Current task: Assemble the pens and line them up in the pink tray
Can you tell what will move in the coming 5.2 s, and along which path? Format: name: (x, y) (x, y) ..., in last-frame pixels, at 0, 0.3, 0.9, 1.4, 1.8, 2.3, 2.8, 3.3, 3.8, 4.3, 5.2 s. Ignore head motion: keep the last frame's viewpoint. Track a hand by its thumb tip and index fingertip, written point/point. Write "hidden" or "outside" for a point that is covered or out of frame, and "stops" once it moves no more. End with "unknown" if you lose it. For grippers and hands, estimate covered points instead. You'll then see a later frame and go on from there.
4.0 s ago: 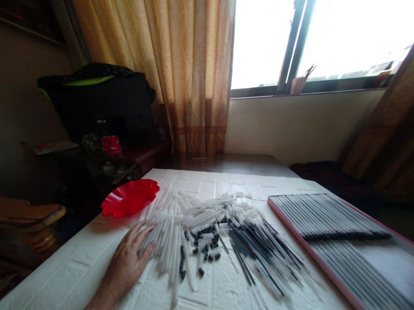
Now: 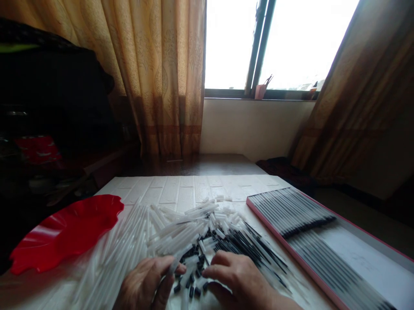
small black pen tip: hidden hidden (208, 277) (205, 281) (204, 282) (203, 283) (203, 284) (203, 284) (203, 285) hidden hidden
right hand: (211, 279)/(207, 280) (206, 278)/(209, 286) (207, 283)/(206, 278) (204, 288)/(204, 279) (207, 285)/(203, 285) (204, 281)/(207, 293) (210, 283)/(206, 285) (208, 282)/(218, 305) (211, 283)/(208, 291) (206, 283)/(213, 299) (207, 283)/(210, 297)

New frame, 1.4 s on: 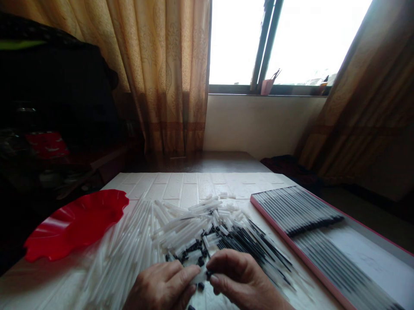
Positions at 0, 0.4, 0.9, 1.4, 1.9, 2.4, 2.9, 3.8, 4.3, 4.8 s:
translucent pen barrel: hidden (198, 279) (199, 282) (198, 280) (199, 285) (198, 281) (200, 285) (200, 285) (199, 283) (176, 266)
small black pen tip: (209, 276) (207, 277) (207, 277) (207, 278) (207, 279) (207, 279) hidden hidden (208, 282) (183, 264)
right hand: (208, 283)/(207, 273) (210, 280)/(206, 279) (208, 276)/(211, 287) (214, 277)/(209, 280) (211, 277)/(222, 299) (215, 278)/(212, 285) (209, 278)/(216, 293) (210, 277)/(213, 291) (213, 284)/(214, 294) (220, 262)/(217, 271)

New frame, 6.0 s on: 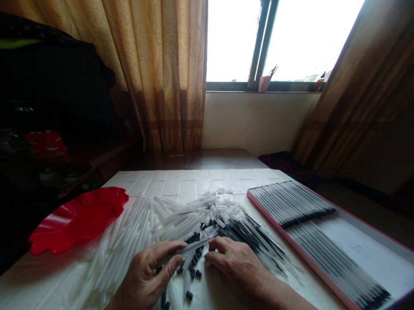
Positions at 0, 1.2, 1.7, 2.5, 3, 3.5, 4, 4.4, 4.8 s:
translucent pen barrel: (190, 248) (191, 250) (191, 251) (197, 253) (198, 262) (198, 269) (199, 267) (204, 255) (285, 220)
translucent pen cap: hidden (222, 244) (228, 244) (220, 246) (217, 257) (217, 253) (217, 250) (218, 247) (292, 197)
left hand: (185, 258)/(189, 248) (180, 257)/(189, 251) (179, 258)/(189, 251) (183, 262)/(191, 254) (185, 271)/(184, 278) (184, 275)/(183, 285) (183, 275)/(183, 284) (194, 269)/(196, 269) (183, 266)/(191, 248)
right hand: (213, 262)/(209, 264) (222, 248)/(213, 243) (228, 246)/(223, 246) (215, 251)/(218, 246) (219, 263)/(217, 271) (219, 270)/(221, 279) (220, 268)/(222, 280) (206, 260)/(205, 252) (284, 201)/(279, 199)

